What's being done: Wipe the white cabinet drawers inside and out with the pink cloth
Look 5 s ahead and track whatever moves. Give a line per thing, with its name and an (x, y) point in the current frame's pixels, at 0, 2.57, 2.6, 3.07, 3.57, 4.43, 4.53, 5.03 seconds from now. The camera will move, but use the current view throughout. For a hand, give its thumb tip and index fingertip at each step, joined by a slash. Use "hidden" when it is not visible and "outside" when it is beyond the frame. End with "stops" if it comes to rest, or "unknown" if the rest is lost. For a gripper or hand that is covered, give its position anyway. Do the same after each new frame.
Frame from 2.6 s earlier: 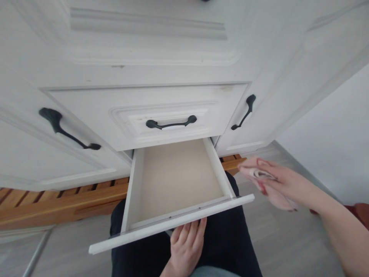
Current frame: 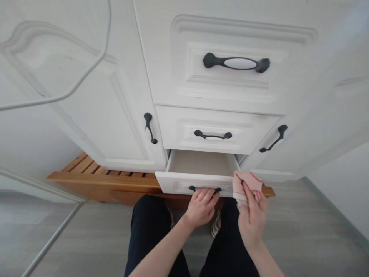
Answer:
pink cloth: (247, 189) (171, 157) (170, 153) (215, 162) (236, 167) (212, 166) (204, 164) (180, 170)
small white drawer with black handle: (204, 174) (203, 163) stops
left hand: (214, 205)/(219, 194) (196, 241)/(194, 236) (196, 241)/(194, 237) (193, 239)/(192, 236) (193, 242)/(191, 238) (194, 240)/(192, 237) stops
right hand: (244, 199)/(244, 183) (158, 167)/(154, 163) (159, 164)/(154, 161) (215, 171)/(207, 170) (233, 170)/(230, 170) (215, 167)/(211, 163) (201, 165)/(197, 163) (171, 175)/(167, 174)

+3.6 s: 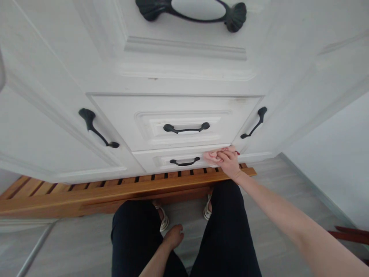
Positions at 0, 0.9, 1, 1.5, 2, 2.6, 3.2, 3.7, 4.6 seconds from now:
pink cloth: (219, 155) (194, 160) (185, 159) (160, 169) (190, 166) (224, 163) (222, 157) (206, 187) (191, 213)
left hand: (185, 234)/(183, 231) (186, 233)/(184, 229) (187, 232)/(184, 229) (186, 230)/(185, 228) (186, 233)/(185, 229) (186, 235)/(184, 231) (185, 237)/(184, 232) (187, 223)/(189, 211) (187, 214)/(187, 211)
right hand: (217, 159)/(214, 160) (197, 161)/(193, 156) (182, 161)/(177, 159) (150, 177)/(146, 177) unknown

